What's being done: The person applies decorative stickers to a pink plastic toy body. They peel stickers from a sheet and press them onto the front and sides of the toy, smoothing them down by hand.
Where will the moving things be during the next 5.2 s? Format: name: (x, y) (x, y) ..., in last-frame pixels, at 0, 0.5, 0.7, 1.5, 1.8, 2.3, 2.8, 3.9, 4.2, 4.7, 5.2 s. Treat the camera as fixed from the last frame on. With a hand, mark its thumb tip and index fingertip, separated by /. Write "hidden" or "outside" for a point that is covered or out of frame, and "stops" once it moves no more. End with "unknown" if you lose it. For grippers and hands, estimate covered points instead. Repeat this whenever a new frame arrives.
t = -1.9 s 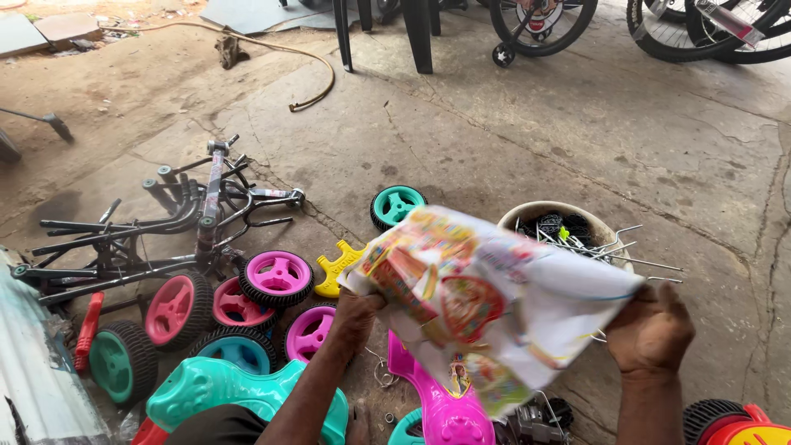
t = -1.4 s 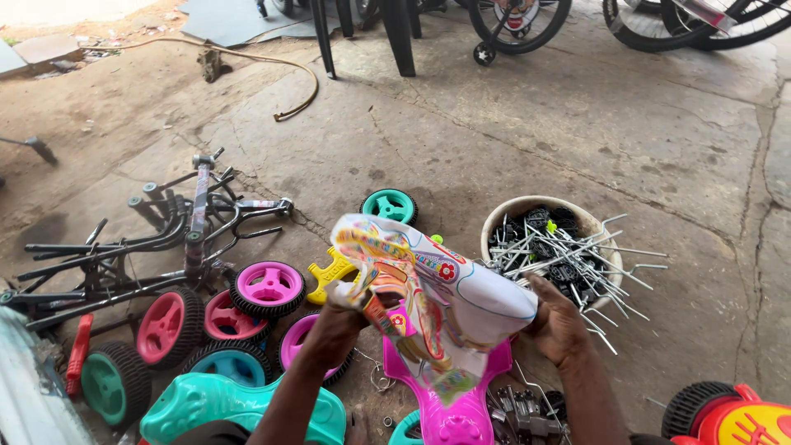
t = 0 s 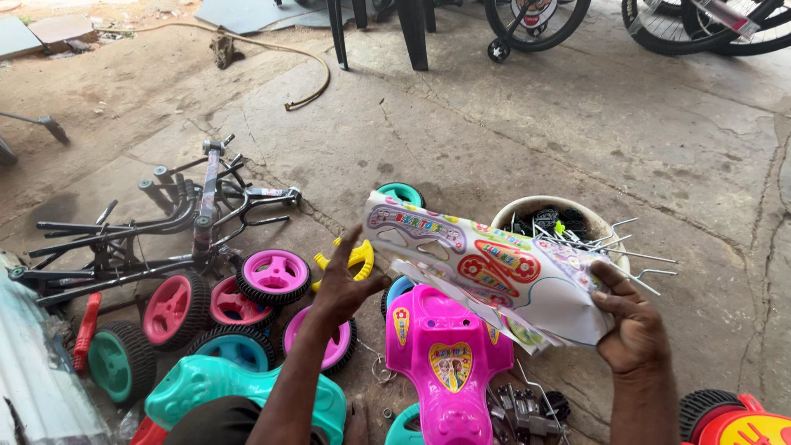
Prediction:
colorful sticker sheet: (488, 272) (521, 284) (535, 284) (434, 261) (409, 302) (400, 323) (403, 330) (430, 341) (427, 344) (422, 309) (444, 292)
left hand: (391, 283)/(363, 225) (409, 297)/(412, 282) (419, 294)/(426, 283) (395, 253)/(406, 257) (405, 268)/(407, 259) (384, 275)/(395, 273) (370, 269)/(383, 275) (408, 312)/(414, 318) (402, 309)/(411, 313) (385, 334)/(397, 331) (398, 316)/(409, 304)
right hand: (599, 296)/(594, 267) (658, 300)/(652, 266) (663, 256)/(660, 234) (421, 295)/(422, 269) (406, 282)/(407, 260) (400, 290)/(401, 264) (392, 301)/(397, 279) (428, 312)/(422, 302) (422, 325)/(421, 305) (407, 362)/(407, 345) (424, 343)/(425, 314)

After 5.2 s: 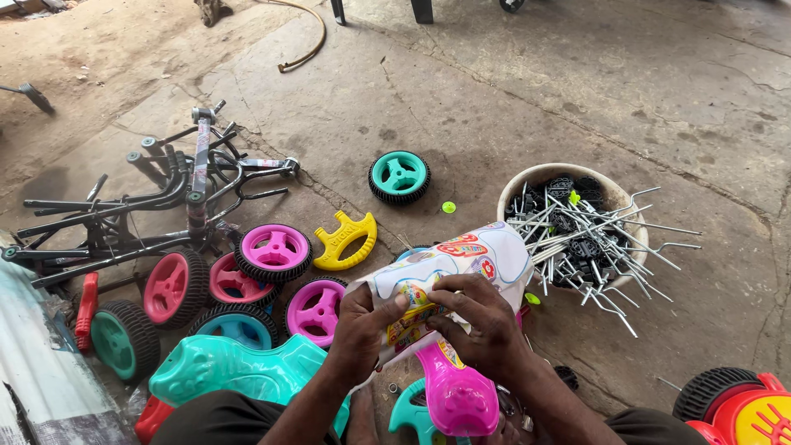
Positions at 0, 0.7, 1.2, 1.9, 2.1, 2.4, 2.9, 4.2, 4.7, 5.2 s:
colorful sticker sheet: (451, 272) (419, 295) (418, 287) (413, 325) (417, 309) (414, 319) (411, 304) (419, 286) (420, 316) (414, 313)
left hand: (403, 298)/(413, 284) (402, 291)/(419, 296) (408, 297)/(415, 299) (409, 286)/(407, 309) (408, 282)/(401, 306) (403, 285)/(412, 298) (402, 289)/(397, 311) (400, 307)/(395, 329) (389, 298)/(410, 296) (396, 300)/(385, 322)
right hand: (430, 326)/(431, 296) (419, 326)/(420, 312) (421, 315)/(416, 299) (424, 310)/(419, 300) (421, 310)/(419, 300) (420, 312)/(421, 299) (418, 319)/(417, 310) (425, 321)/(430, 305) (419, 321)/(428, 310) (421, 323)/(427, 316)

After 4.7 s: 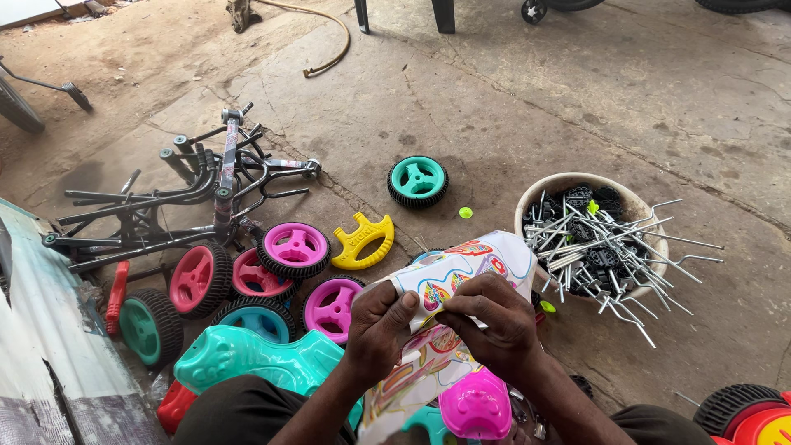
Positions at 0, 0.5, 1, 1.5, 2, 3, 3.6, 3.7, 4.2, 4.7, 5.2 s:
colorful sticker sheet: (439, 315) (433, 313) (431, 315) (431, 318) (426, 325) (293, 257) stops
yellow strip sticker: hidden hidden hidden hidden hidden (497, 284) (477, 331) (472, 336) (473, 328) stops
left hand: (411, 295)/(431, 294) (417, 298)/(405, 319) (413, 300)/(412, 319) (415, 300)/(422, 312) (394, 273)/(406, 289) (279, 239)/(249, 226) (488, 330)/(487, 288) (487, 328)/(491, 293) (467, 314)/(461, 295) (459, 314)/(456, 310) (457, 310)/(452, 311)
right hand: (439, 319)/(448, 307) (441, 321)/(447, 313) (438, 321)/(444, 314) (440, 319)/(447, 316) (440, 331)/(446, 329) (519, 279)/(517, 267) (484, 329)/(483, 293) (479, 330)/(476, 291) (485, 330)/(485, 325) (487, 324)/(492, 316) (491, 326)/(500, 311)

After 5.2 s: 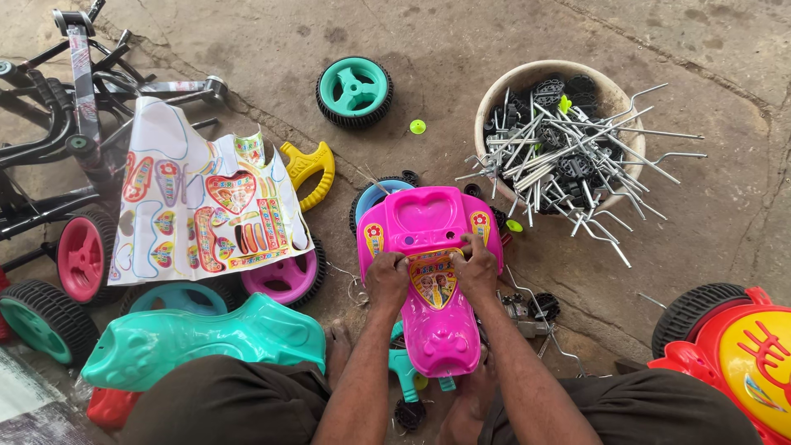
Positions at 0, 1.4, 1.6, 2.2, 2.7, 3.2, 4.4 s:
yellow strip sticker: (431, 257) (426, 247) (425, 244) (426, 235) (424, 233) (437, 226) (404, 265)
left hand: (412, 244)/(407, 246) (406, 240)/(401, 245) (405, 238)/(401, 245) (407, 234)/(403, 241) (407, 239)/(398, 235) (433, 244)/(428, 206) (403, 238)/(393, 181)
right hand: (453, 250)/(462, 233) (452, 246)/(460, 224) (453, 245)/(458, 224) (453, 242)/(462, 216) (455, 241)/(464, 215) (453, 239)/(464, 213) (462, 229)/(461, 205)

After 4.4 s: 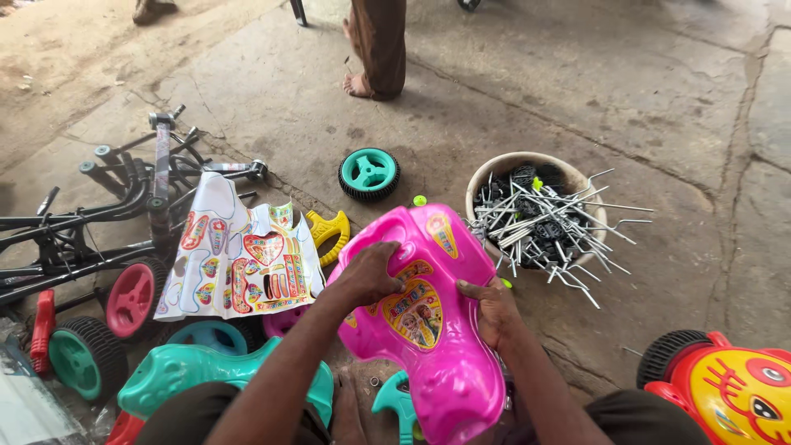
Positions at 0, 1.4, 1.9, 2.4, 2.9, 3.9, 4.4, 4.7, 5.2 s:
pink plastic toy body: (423, 315) (441, 305) (447, 301) (416, 308) (397, 317) (381, 316) stops
left hand: (407, 288)/(399, 242) (385, 313)/(382, 255) (402, 296)/(392, 242) (421, 270)/(390, 236) (393, 237)/(366, 248) (348, 225)/(331, 227) (288, 301)/(282, 310) (264, 298)/(258, 309) (270, 269)/(274, 267)
right hand: (455, 280)/(455, 262) (491, 272)/(482, 258) (502, 268)/(492, 254) (462, 277)/(451, 272) (443, 283)/(443, 273) (492, 259)/(491, 253) (471, 265)/(471, 260) (466, 269)/(466, 264) (462, 274)/(461, 269)

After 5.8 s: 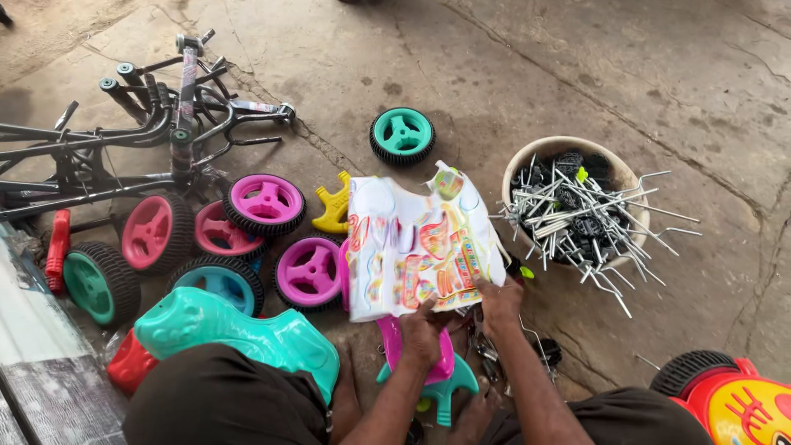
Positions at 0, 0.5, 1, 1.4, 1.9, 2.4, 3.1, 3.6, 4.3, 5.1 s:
colorful sticker sheet: (420, 245) (410, 218) (314, 177) (326, 157) (331, 170) (421, 211) (436, 274) (436, 282) (431, 268) (433, 268)
left hand: (435, 276)/(440, 265) (380, 194)/(375, 177) (293, 181)/(287, 168) (299, 179)/(299, 168) (307, 184)/(306, 173) (406, 249)/(420, 242) (424, 261)/(431, 258) (425, 265)/(432, 249) stops
right hand: (469, 272)/(475, 258) (516, 236)/(511, 229) (555, 249)/(528, 241) (617, 260)/(558, 244) (591, 253)/(551, 248) (455, 273)/(460, 254) (436, 284)/(437, 257) (435, 285)/(439, 263) (437, 283)/(439, 269) (440, 278)/(444, 269)

